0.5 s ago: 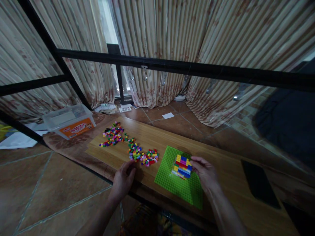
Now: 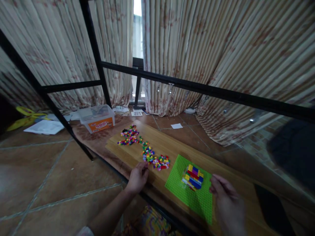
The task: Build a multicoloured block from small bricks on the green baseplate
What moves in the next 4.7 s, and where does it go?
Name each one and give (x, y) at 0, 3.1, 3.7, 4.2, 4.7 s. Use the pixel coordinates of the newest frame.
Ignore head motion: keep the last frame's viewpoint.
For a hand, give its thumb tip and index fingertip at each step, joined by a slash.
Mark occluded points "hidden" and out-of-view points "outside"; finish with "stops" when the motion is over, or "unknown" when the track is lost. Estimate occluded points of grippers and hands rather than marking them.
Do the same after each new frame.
small dark blue brick: hidden hidden (206, 229) (211, 173) (202, 169)
left hand: (147, 170)/(150, 164) (144, 195)/(141, 193) (144, 181)/(144, 180) (145, 161)/(147, 160) (146, 161)/(146, 159)

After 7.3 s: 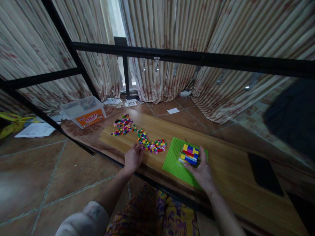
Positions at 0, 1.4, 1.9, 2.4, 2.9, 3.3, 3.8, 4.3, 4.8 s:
small red brick: hidden (167, 157) (202, 159) (205, 160) (198, 158) (198, 157) (197, 157) stops
left hand: (143, 149)/(144, 146) (144, 154)/(141, 144) (179, 170)/(181, 158) (190, 176)/(191, 160) (195, 179)/(195, 158) (195, 177)/(196, 158) (196, 177)/(196, 159) (183, 179)/(185, 164) (167, 173)/(168, 160)
right hand: (185, 163)/(201, 147) (170, 159)/(167, 156) (205, 161)/(205, 160) (208, 163)/(206, 160) (200, 160)/(199, 162) (200, 160)/(199, 160) (197, 159)/(199, 159) (204, 157)/(203, 160) (196, 152)/(196, 155)

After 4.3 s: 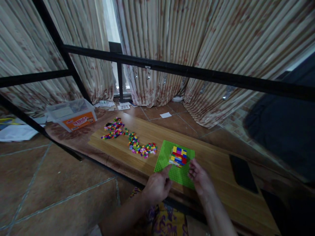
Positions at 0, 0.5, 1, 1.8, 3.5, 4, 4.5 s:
left hand: (172, 181)/(174, 166) (156, 176)/(158, 163) (137, 169)/(138, 158) (130, 152)/(132, 150) unknown
right hand: (191, 160)/(190, 162) (184, 155)/(184, 158) unknown

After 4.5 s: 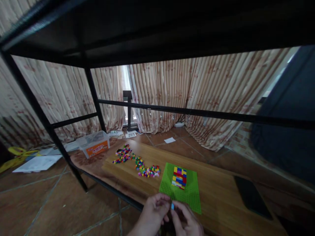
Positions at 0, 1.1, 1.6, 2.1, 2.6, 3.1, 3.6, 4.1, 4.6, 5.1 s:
small light blue brick: (173, 206) (191, 184) (188, 183) (184, 178) (183, 178) stops
left hand: (172, 203)/(170, 202) (177, 197)/(178, 181) (177, 198)/(176, 183) (176, 195)/(177, 181) (182, 194)/(184, 178) (182, 194)/(184, 179) (181, 194)/(183, 180) (156, 197)/(157, 185) (138, 179)/(140, 173) (141, 175)/(144, 174)
right hand: (173, 209)/(171, 204) (191, 186)/(191, 183) (188, 186)/(189, 182) (184, 181)/(184, 177) (184, 180)/(183, 176) (185, 176)/(188, 174) (184, 177)/(186, 174) (193, 182)/(196, 181) (170, 199)/(172, 197) (147, 181)/(144, 180)

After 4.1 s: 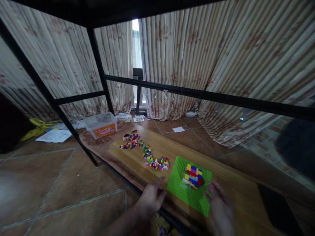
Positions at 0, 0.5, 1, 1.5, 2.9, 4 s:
left hand: (164, 194)/(166, 180) (145, 169)/(147, 163) (148, 165)/(151, 163) (149, 166)/(153, 162) (187, 191)/(189, 175) (192, 192)/(196, 177)
right hand: (210, 185)/(212, 182) (181, 198)/(181, 194) (156, 174)/(152, 171) (157, 164)/(154, 163) (198, 181)/(199, 178) (198, 173)/(201, 170)

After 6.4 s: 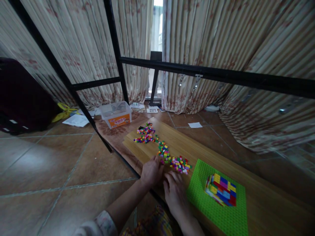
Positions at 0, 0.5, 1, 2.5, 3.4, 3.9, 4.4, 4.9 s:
left hand: (162, 165)/(163, 161) (160, 163)/(163, 163) (163, 165)/(168, 163) (213, 204)/(213, 190) (218, 208)/(223, 189) (216, 211)/(222, 190) (174, 174)/(176, 171) (170, 159)/(172, 160)
right hand: (167, 180)/(163, 175) (169, 165)/(165, 161) (173, 165)/(172, 164) (232, 201)/(227, 192) (233, 188)/(242, 185) (227, 187)/(235, 183) (230, 189)/(237, 186) (246, 205)/(255, 200)

